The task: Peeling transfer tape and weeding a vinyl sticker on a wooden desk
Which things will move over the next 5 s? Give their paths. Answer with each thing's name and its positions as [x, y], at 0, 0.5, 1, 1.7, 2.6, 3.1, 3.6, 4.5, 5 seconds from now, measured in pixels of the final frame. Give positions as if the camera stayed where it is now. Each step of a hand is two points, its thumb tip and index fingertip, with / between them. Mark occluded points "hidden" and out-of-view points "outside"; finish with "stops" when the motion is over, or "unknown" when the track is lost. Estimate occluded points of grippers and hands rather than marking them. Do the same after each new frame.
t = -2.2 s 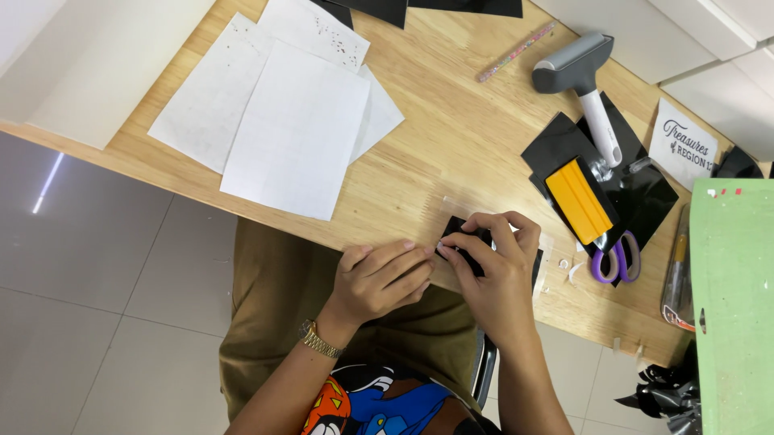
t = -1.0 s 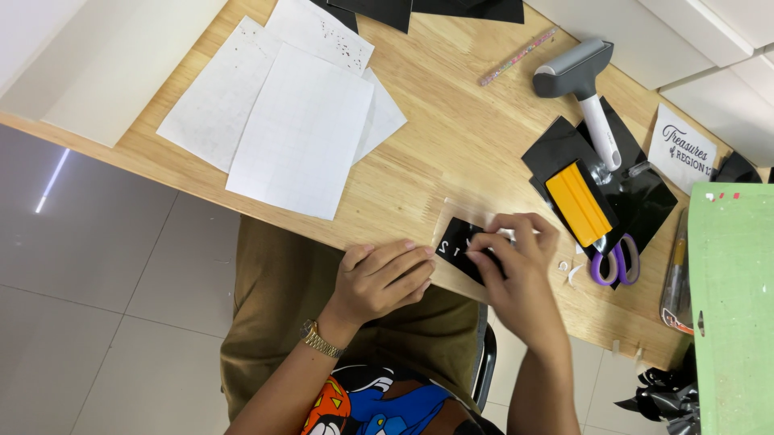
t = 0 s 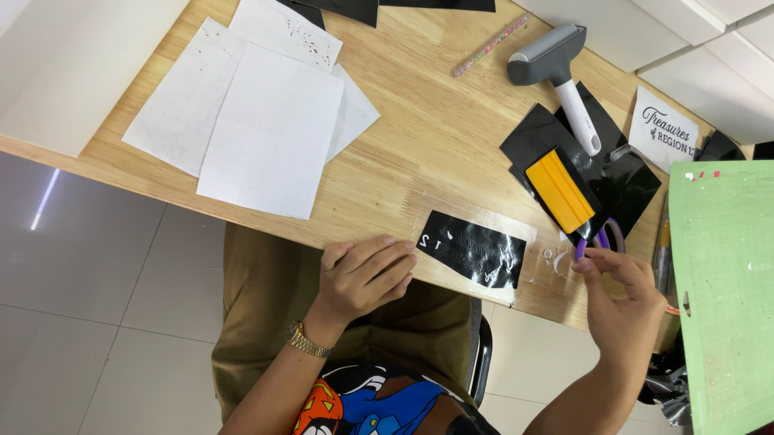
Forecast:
right hand: [582, 262]/[582, 257] [567, 265]/[578, 259] [435, 241]/[438, 240] [425, 235]/[427, 236] [427, 237]/[428, 241] stops

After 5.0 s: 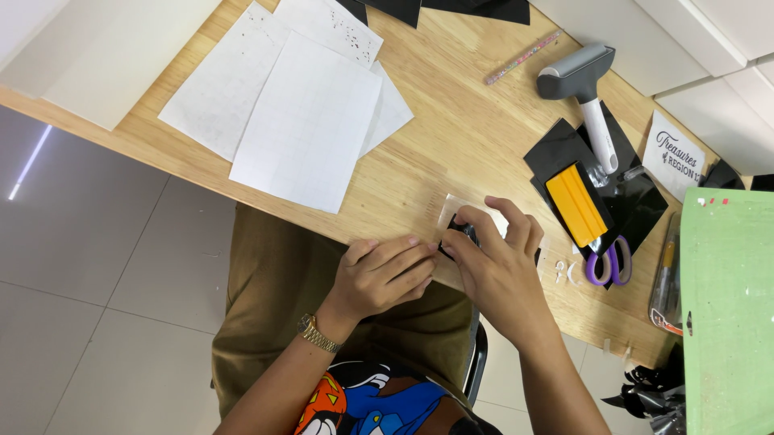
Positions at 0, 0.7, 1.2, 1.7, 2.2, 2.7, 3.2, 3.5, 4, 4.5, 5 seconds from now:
white paper cutout number 2: [446, 245] [446, 245] [444, 245] [443, 244] [445, 243] [445, 243] [444, 244] [444, 242] [445, 238] [457, 235] [583, 263]
right hand: [447, 242]/[450, 249] [449, 246]/[457, 249] [448, 242]/[449, 247] [450, 239]/[456, 244] [448, 242]/[455, 245] [446, 237]/[454, 242] [448, 242]/[447, 243] [448, 243]/[448, 246] [451, 238]/[456, 241] [461, 234]/[466, 234] [592, 262]/[588, 260]

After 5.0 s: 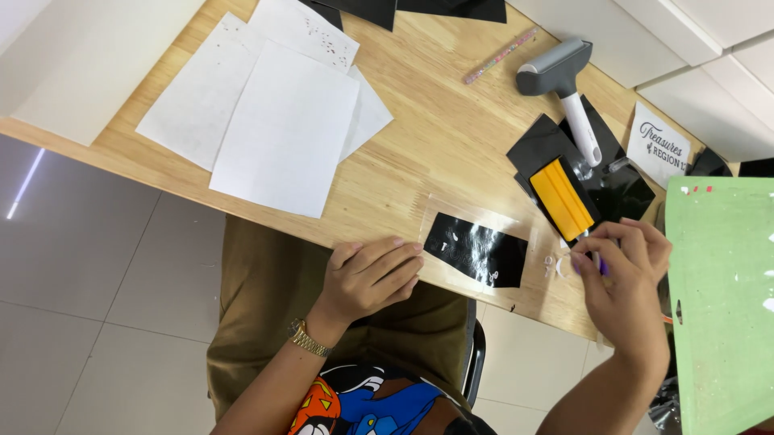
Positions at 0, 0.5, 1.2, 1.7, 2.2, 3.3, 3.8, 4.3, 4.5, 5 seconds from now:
white paper cutout number 1: [443, 245] [443, 245] [443, 245] [443, 244] [444, 240] [559, 259] hidden hidden hidden hidden
left hand: [416, 267]/[420, 259] [420, 271]/[421, 262] [418, 275]/[426, 258] [417, 274]/[426, 258] [417, 275]/[427, 257] [415, 269]/[419, 259] [423, 273]/[425, 263] [429, 277]/[432, 262] [426, 277]/[430, 261] [423, 275]/[428, 259]
right hand: [578, 255]/[574, 253] [567, 268]/[585, 268] [446, 244]/[451, 249] [445, 243]/[449, 246] [450, 236]/[450, 240] [557, 257]/[569, 251] [545, 283]/[550, 272] [472, 233]/[470, 235] [462, 230]/[461, 234] [456, 232]/[458, 232]

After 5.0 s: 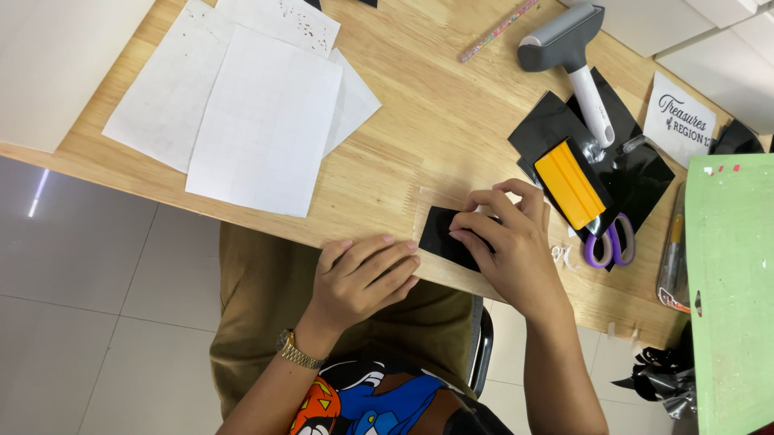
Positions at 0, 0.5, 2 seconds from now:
right hand: [453, 228]/[455, 228] [458, 230]/[460, 229] [511, 267]/[502, 269]

